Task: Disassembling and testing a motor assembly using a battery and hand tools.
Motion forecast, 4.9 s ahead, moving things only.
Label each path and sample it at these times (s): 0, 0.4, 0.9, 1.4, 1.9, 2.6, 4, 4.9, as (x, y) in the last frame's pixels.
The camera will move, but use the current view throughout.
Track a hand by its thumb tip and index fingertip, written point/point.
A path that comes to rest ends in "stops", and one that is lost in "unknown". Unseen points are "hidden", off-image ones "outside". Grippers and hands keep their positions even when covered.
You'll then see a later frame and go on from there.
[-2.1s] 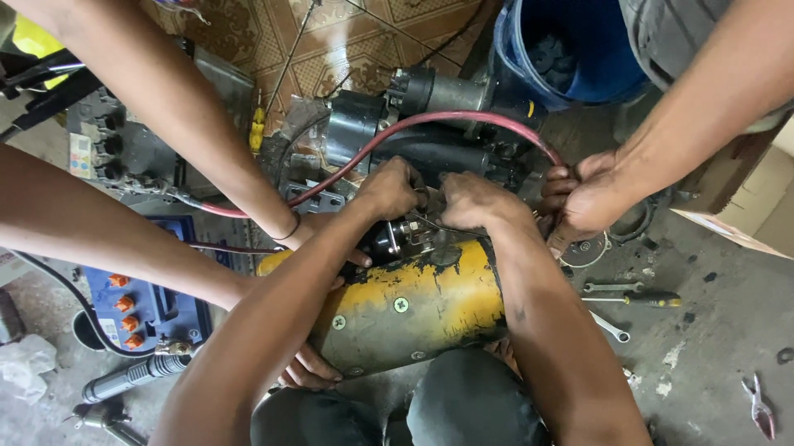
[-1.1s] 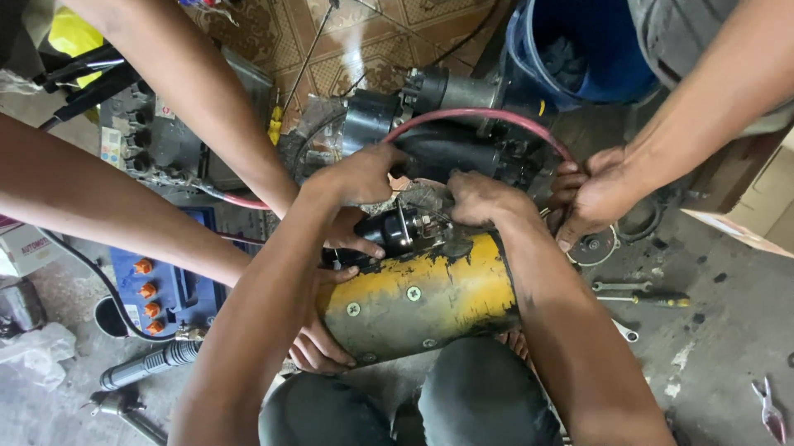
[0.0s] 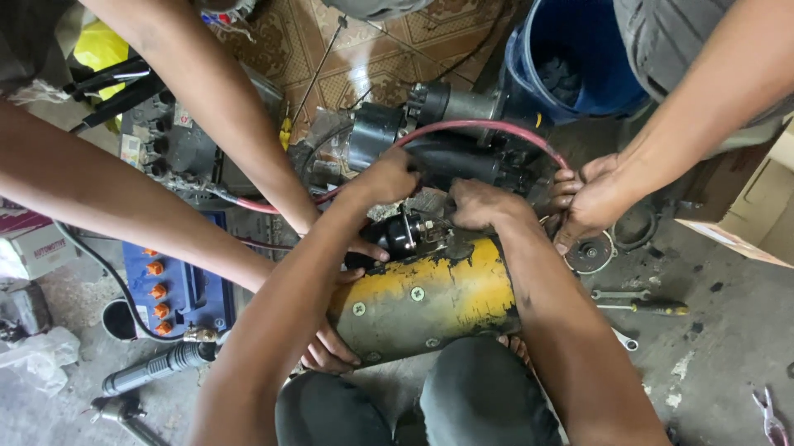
left hand: (417, 178)/(415, 180) (414, 195)/(424, 185) (415, 194)/(414, 186) (417, 204)/(417, 195) (421, 203)/(419, 196) (426, 205)/(412, 189) (417, 201)/(413, 197) (426, 204)/(419, 197)

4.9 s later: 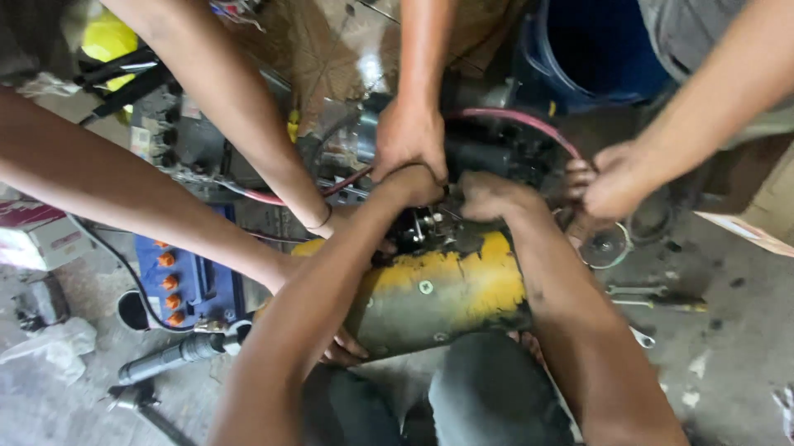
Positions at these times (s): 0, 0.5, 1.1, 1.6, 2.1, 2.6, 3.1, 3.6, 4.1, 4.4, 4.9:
left hand: (434, 188)/(427, 182) (429, 180)/(421, 174) (427, 177)/(412, 169) (424, 184)/(415, 178) (418, 187)/(417, 184) (423, 184)/(423, 180) (422, 178)/(418, 170) (421, 179)/(418, 174) (424, 181)/(420, 174) stops
right hand: (463, 201)/(468, 194) (466, 209)/(469, 203) (458, 206)/(465, 200) (459, 206)/(468, 198) (467, 197)/(472, 193) (465, 200)/(468, 195) (461, 202)/(473, 176) (467, 203)/(472, 174) (464, 203)/(473, 192) (464, 204)/(477, 197) (468, 205)/(472, 188)

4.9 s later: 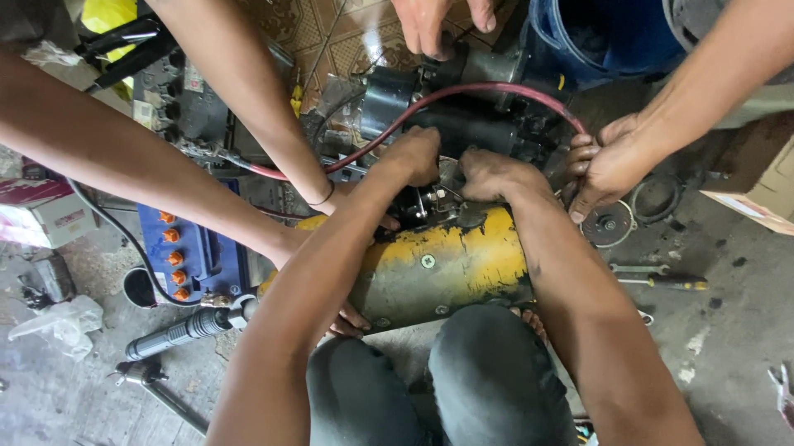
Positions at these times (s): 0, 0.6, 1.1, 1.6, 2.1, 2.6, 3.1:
left hand: (427, 163)/(426, 157) (427, 163)/(426, 156) (428, 165)/(427, 158) (427, 167)/(426, 156) (428, 168)/(428, 157) (428, 168)/(427, 157) (441, 145)/(436, 143)
right hand: (472, 195)/(476, 178) (470, 187)/(476, 188) (469, 190)/(476, 185) (467, 191)/(478, 185) (465, 189)/(473, 180) (466, 188)/(474, 182) (465, 176)/(469, 171)

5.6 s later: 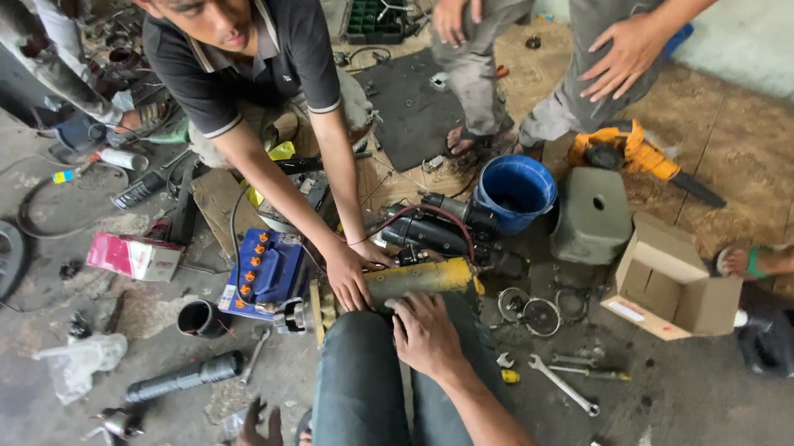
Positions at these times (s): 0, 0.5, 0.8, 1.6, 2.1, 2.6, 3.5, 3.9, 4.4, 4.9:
red battery cable: (416, 208) (416, 208) (416, 208) (408, 176) (416, 162) (407, 175) (402, 174) (408, 169) stops
left hand: (278, 413)/(257, 400) (292, 390)/(287, 380) (295, 366)/(292, 355) (333, 373)/(314, 352) (333, 373)/(316, 351) (335, 370)/(318, 348) (339, 368)/(321, 348) (312, 306)/(318, 300) (431, 362)/(423, 352) (376, 371)/(384, 356)
right hand: (396, 318)/(390, 303) (470, 323)/(465, 304) (518, 276)/(514, 267) (465, 217)/(463, 208) (501, 181)/(486, 156) (484, 203)/(472, 186) (464, 197)/(470, 185) (424, 281)/(408, 239) (429, 269)/(424, 238) (490, 234)/(501, 215)

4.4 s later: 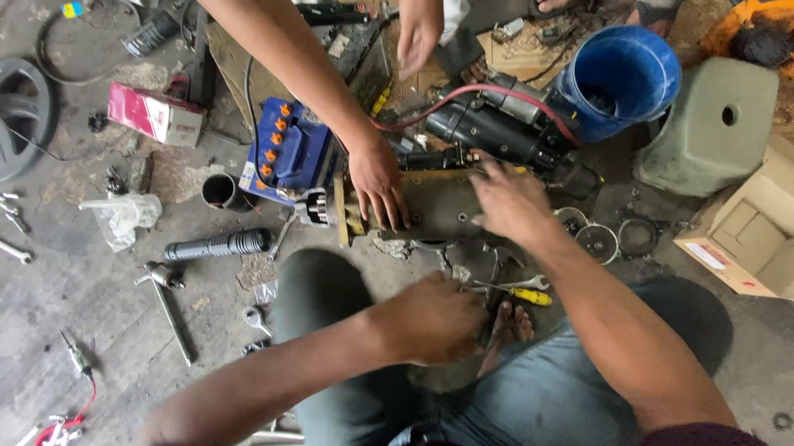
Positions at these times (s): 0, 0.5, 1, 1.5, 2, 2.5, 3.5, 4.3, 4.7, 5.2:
round motor brush cover with wire and connector: (569, 223) (569, 223) (569, 223) (569, 223) (569, 223) (569, 223) (450, 178) (414, 212) (410, 214) (370, 196)
round motor housing with dark rotor: (597, 244) (597, 244) (597, 244) (597, 244) (584, 232) (591, 237) (472, 268) (358, 196) (369, 194) (430, 181)
left hand: (472, 341)/(463, 326) (403, 327)/(413, 311) (401, 329)/(398, 311) (396, 317)/(396, 311) (399, 314)/(402, 294) (401, 319)/(398, 305) (385, 164)/(447, 166) (340, 182)/(398, 175) (336, 170)/(405, 176) (278, 163)/(358, 153)
right hand: (479, 220)/(478, 180) (569, 187)/(588, 162) (603, 266)/(612, 224) (580, 250)/(592, 217) (562, 257)/(598, 222) (574, 263)/(614, 225) (498, 265)/(509, 157) (438, 250)/(433, 170) (446, 270)/(432, 172) (468, 243)/(474, 151)

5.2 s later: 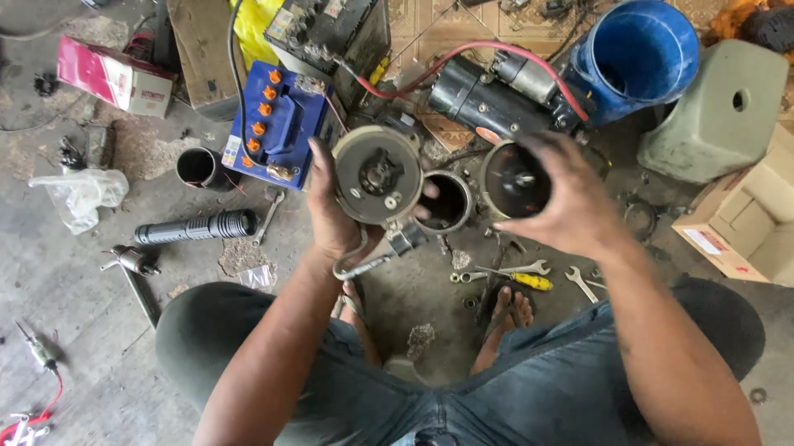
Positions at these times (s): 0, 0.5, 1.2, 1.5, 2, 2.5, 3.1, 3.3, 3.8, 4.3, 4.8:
round motor brush cover with wire and connector: (376, 173) (387, 172) (384, 185) (387, 188) (386, 187) (378, 184) (367, 181) (378, 179) (406, 185) (403, 182) (406, 196)
round motor housing with dark rotor: (516, 181) (445, 192) (438, 201) (440, 202) (441, 203) (438, 201) (497, 183) (512, 224) (490, 252) (492, 249) hidden
left hand: (307, 148)/(397, 135) (298, 143)/(372, 126) (324, 146)/(376, 135) (331, 153)/(374, 142) (329, 150)/(378, 140) (324, 148)/(379, 138) (308, 141)/(391, 142) (321, 134)/(404, 139) (322, 146)/(435, 141) (319, 165)/(385, 135) (332, 171)/(399, 150)
right hand: (501, 234)/(517, 132) (447, 224)/(447, 168) (439, 231)/(435, 182) (443, 227)/(437, 184) (455, 234)/(446, 185) (452, 230)/(442, 174) (493, 190)/(506, 161) (510, 218)/(522, 222) (493, 257)/(493, 232) (512, 186)/(513, 178) (439, 220)/(434, 200)

